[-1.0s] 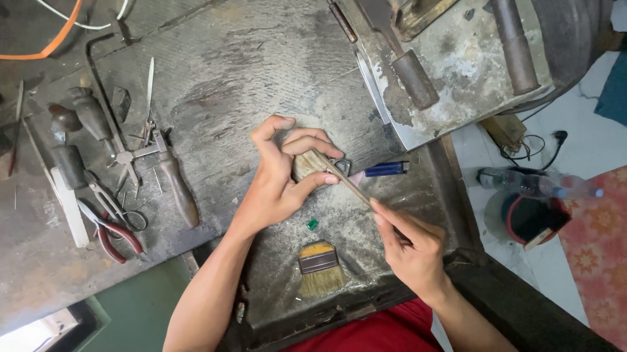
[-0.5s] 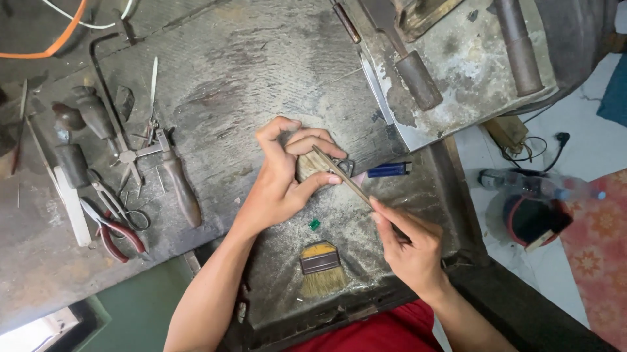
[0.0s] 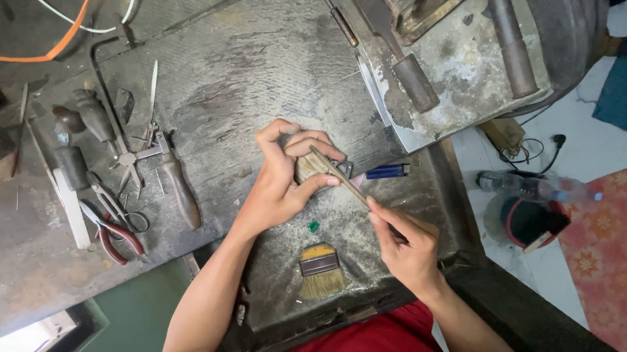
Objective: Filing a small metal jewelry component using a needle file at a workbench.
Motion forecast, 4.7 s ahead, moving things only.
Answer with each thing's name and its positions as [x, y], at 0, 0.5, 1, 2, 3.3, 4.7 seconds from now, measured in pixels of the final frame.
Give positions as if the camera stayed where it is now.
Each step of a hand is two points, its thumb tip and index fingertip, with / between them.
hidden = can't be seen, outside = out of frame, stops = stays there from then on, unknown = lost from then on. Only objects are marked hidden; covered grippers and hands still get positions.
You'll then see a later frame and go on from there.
long thin metal file: [359, 194] [354, 190] [346, 183] [338, 174] [359, 159] [359, 159]
silver ring with square setting: [343, 169] [344, 171] [344, 171] [347, 170] [327, 178] hidden
small yellow-handled paintbrush: [321, 270] [321, 270] [321, 270] [321, 270] [321, 270] [334, 240]
left hand: [339, 178]/[302, 146] [340, 179]/[303, 145] [340, 178]/[301, 133] [342, 181]/[301, 129] [338, 207]/[319, 187] [313, 244]/[296, 218]
right hand: [370, 217]/[371, 202] [367, 212]/[366, 196] [362, 208]/[362, 193] [355, 195]/[357, 175] [333, 249]/[335, 221] [361, 240]/[373, 226]

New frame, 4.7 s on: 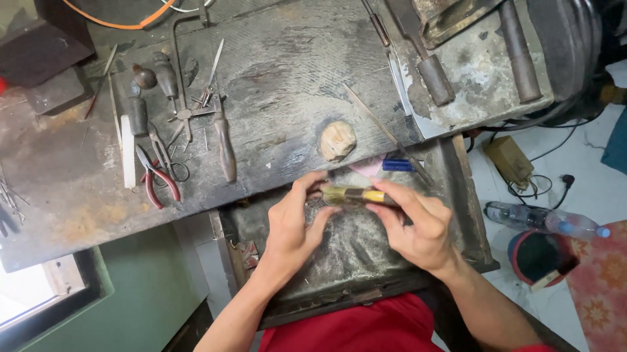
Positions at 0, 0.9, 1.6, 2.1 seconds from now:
silver ring with square setting: hidden [325, 142] [326, 121] [329, 125]
small yellow-handled paintbrush: [355, 196] [407, 152] [334, 237] [336, 239]
left hand: [334, 203]/[322, 174] [332, 149]/[343, 151] [334, 136]/[325, 111] [340, 139]/[320, 108]
right hand: [376, 204]/[390, 187] [407, 169]/[431, 143] [341, 244]/[323, 228] [338, 236]/[327, 221]

